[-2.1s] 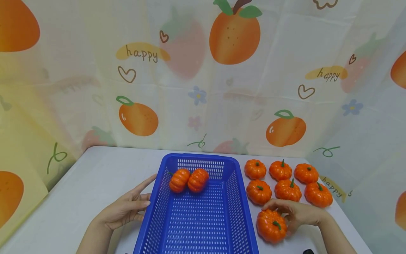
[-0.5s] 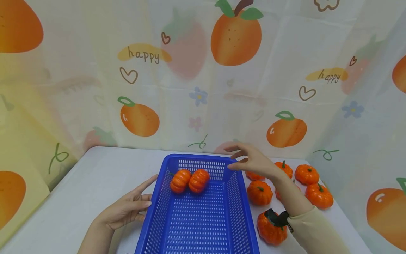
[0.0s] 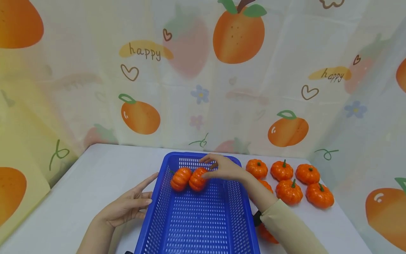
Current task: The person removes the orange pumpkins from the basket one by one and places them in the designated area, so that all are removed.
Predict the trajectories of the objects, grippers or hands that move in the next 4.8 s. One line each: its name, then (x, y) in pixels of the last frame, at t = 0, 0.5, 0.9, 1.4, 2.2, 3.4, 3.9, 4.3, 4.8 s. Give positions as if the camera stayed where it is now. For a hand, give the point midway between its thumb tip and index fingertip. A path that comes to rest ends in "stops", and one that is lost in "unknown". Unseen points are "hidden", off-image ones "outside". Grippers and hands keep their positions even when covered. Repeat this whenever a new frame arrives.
small orange pumpkin: (199, 179) (202, 185) (202, 186) (202, 179) (233, 163) (297, 189) (302, 216) (300, 222) (302, 223)
right hand: (197, 169) (195, 185) (197, 183) (197, 176) (228, 160) (296, 188) (300, 212) (298, 219) (302, 218)

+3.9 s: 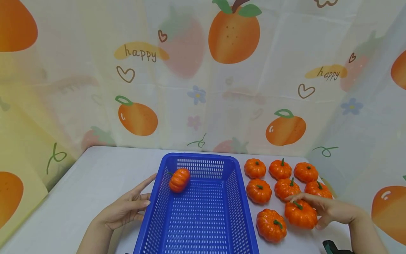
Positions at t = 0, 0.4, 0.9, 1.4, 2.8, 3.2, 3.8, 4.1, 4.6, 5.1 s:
small orange pumpkin: (179, 181) (179, 181) (179, 181) (179, 181) (179, 181) (179, 181) (184, 188) (186, 189) (185, 180) (198, 157)
right hand: (299, 211) (297, 217) (300, 217) (301, 201) (191, 141) (176, 156) (178, 185) (180, 187) (180, 178) (192, 156)

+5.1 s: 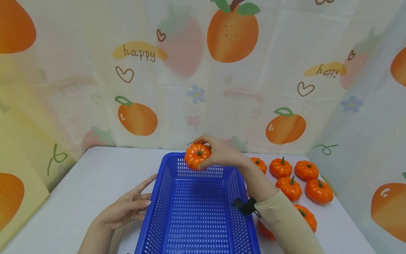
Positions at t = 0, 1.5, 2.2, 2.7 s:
small orange pumpkin: (198, 157) (322, 186) (337, 216) hidden
right hand: (192, 156) (317, 179) (328, 210) unknown

